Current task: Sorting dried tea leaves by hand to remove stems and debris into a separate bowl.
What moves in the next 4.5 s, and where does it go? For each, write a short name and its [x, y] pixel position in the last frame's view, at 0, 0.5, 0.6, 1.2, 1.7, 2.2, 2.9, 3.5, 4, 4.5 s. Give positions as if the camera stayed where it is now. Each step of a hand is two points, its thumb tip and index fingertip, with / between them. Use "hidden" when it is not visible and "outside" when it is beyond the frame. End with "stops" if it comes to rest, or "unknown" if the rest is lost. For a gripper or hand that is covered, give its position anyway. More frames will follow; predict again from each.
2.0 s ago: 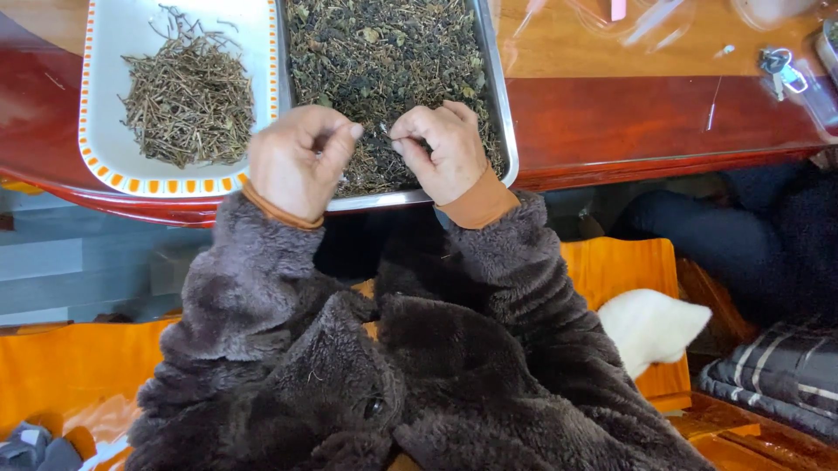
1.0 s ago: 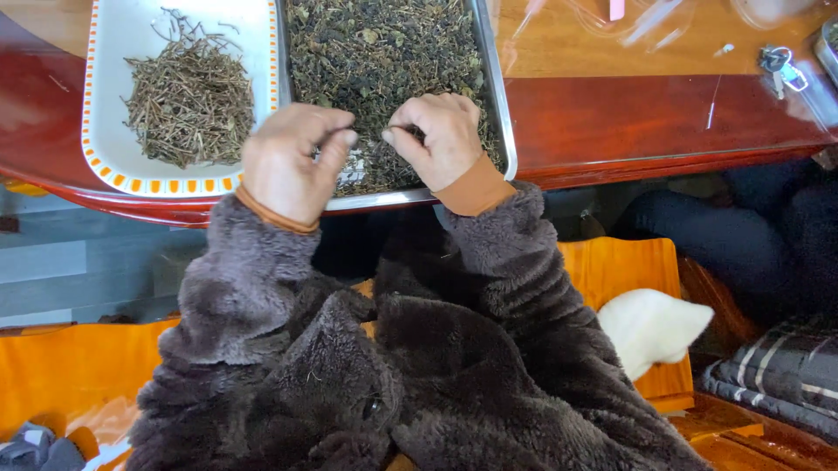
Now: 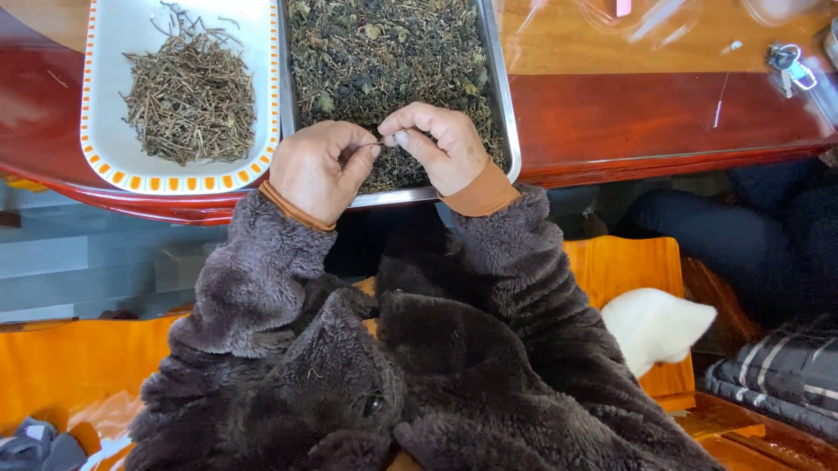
thin brown tea stem: [376, 144] [370, 142] [363, 137] [364, 133] [375, 141] [336, 122] hidden hidden hidden hidden
left hand: [372, 145]/[375, 148] [362, 138]/[368, 146] [355, 138]/[362, 128] [358, 133]/[365, 124] [365, 136]/[363, 145] [321, 115]/[333, 129] [385, 152]/[389, 135] [364, 131]/[358, 133] [233, 115]/[219, 102] [356, 141]/[363, 137]
right hand: [393, 129]/[381, 132] [399, 129]/[398, 122] [398, 146]/[404, 140] [389, 132]/[387, 134] [381, 137]/[377, 135] [395, 125]/[384, 127] [396, 124]/[395, 114] [384, 133]/[377, 126] [362, 148]/[366, 156] [370, 139]/[370, 133]

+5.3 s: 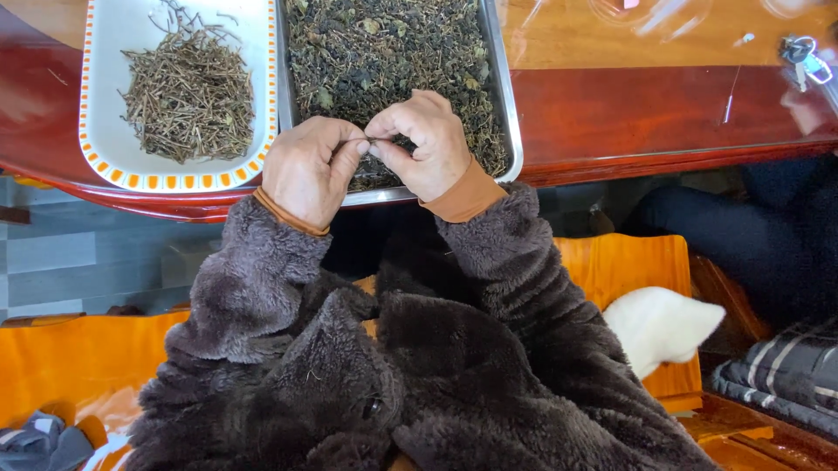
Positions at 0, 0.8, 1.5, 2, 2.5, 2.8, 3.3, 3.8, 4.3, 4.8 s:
left hand: [361, 135]/[363, 143] [365, 137]/[353, 144] [201, 94]/[205, 95] [375, 144]/[382, 146] [364, 140]/[367, 137] [373, 146]/[375, 144] [361, 146]/[373, 142] [366, 162]/[370, 158] [375, 147]/[370, 147] [361, 124]/[363, 129]
right hand: [366, 145]/[368, 133] [366, 138]/[365, 127] [400, 123]/[402, 109] [417, 116]/[423, 104] [413, 120]/[411, 116] [386, 144]/[387, 142] [392, 136]/[394, 140] [409, 119]/[410, 126] [419, 115]/[419, 134] [402, 126]/[406, 130]

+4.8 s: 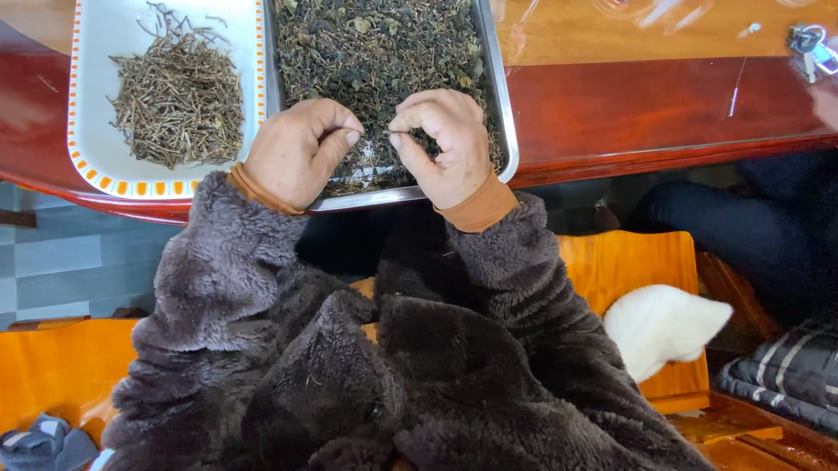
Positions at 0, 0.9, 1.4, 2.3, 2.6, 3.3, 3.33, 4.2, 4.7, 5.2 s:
thin pale tea stem: [392, 132] [392, 132] [374, 140] [393, 124] [385, 130] [370, 134] [370, 133] [377, 143] [366, 132] [371, 140]
left hand: [352, 127]/[354, 132] [344, 150]/[355, 147] [364, 140]/[359, 138] [363, 140]/[359, 146] [359, 134]/[360, 145] [361, 136]/[370, 146] [361, 136]/[372, 146] [380, 149]/[376, 137] [366, 134]/[361, 132] [371, 142]/[367, 131]
right hand: [392, 129]/[396, 133] [394, 132]/[394, 132] [385, 135]/[383, 136] [405, 121]/[399, 127] [403, 124]/[393, 125] [385, 129]/[377, 131] [385, 129]/[378, 130] [383, 138]/[385, 148] [389, 134]/[370, 132] [383, 139]/[380, 145]

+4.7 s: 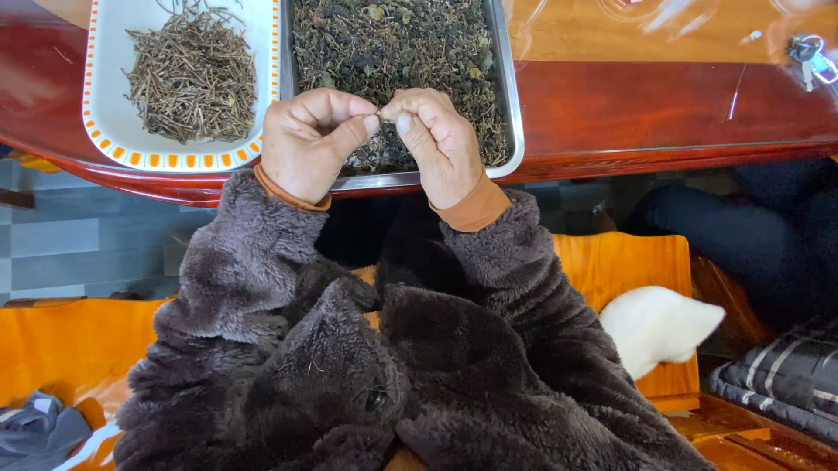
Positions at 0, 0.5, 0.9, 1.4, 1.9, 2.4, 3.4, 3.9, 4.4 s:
left hand: [379, 117]/[375, 115] [383, 126]/[379, 115] [369, 119]/[371, 112] [154, 76]/[163, 56] [371, 152]/[371, 139] [376, 137]/[364, 137] [304, 95]/[328, 91] [312, 100]/[325, 97] [350, 125]/[348, 127]
right hand: [403, 116]/[384, 114] [397, 121]/[393, 128] [393, 121]/[384, 121] [434, 104]/[419, 101] [428, 109]/[416, 105] [428, 109]/[415, 103] [359, 129]/[354, 133] [424, 97]/[425, 104] [424, 112]/[416, 89]

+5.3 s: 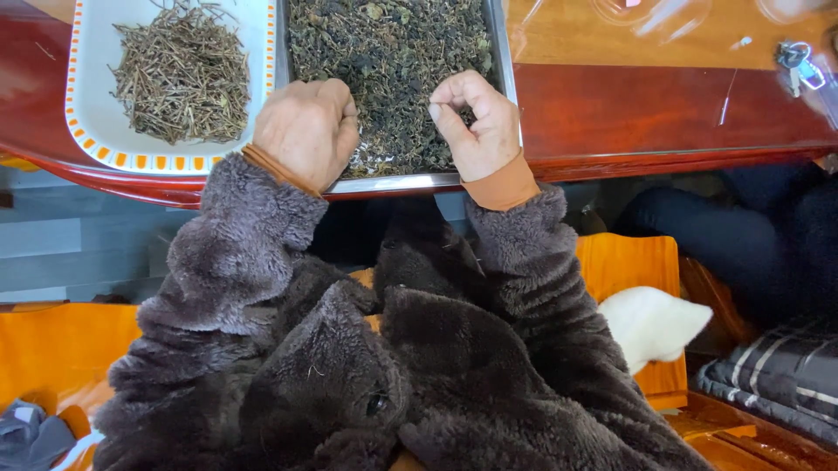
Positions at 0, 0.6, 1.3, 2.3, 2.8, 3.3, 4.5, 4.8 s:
left hand: [340, 116]/[345, 123] [352, 120]/[361, 120] [351, 117]/[362, 120] [353, 118]/[363, 105] [348, 115]/[361, 110] [380, 132]/[375, 125] [377, 125]/[382, 128] [370, 124]/[370, 121]
right hand: [439, 105]/[435, 107] [488, 134]/[468, 148] [422, 122]/[397, 128] [410, 125]/[412, 129] [404, 144]/[407, 143] [408, 117]/[411, 113] [429, 103]/[423, 86] [412, 113]/[410, 94]

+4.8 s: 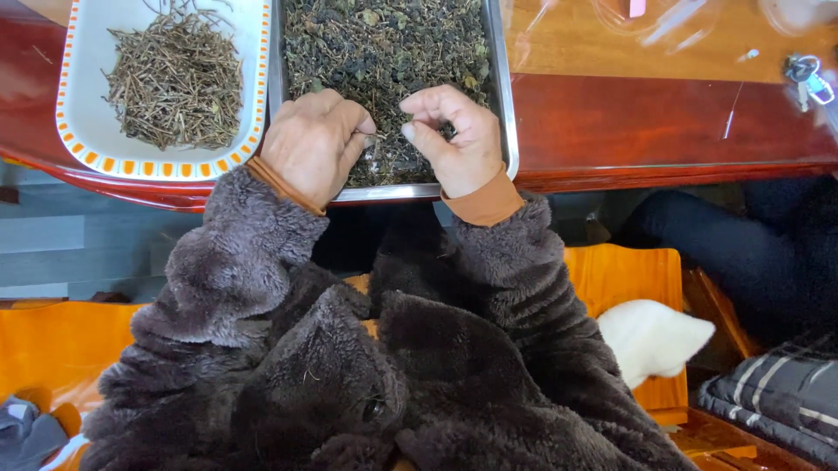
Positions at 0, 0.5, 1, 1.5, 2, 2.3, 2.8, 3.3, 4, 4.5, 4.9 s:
left hand: [365, 133]/[365, 130] [362, 134]/[368, 130] [361, 133]/[369, 120] [378, 138]/[379, 136] [222, 82]/[190, 34] [404, 148]/[392, 94] [363, 119]/[367, 97] [319, 121]/[353, 114] [360, 151]/[362, 151] [383, 164]/[376, 151] [374, 140]/[366, 151]
right hand: [406, 124]/[404, 105] [383, 133]/[378, 128] [398, 120]/[392, 119] [388, 129]/[382, 126] [414, 112]/[418, 102] [414, 117]/[418, 102] [407, 114]/[408, 102] [379, 158]/[385, 150] [420, 129]/[421, 125] [395, 154]/[413, 143] [400, 148]/[410, 141]

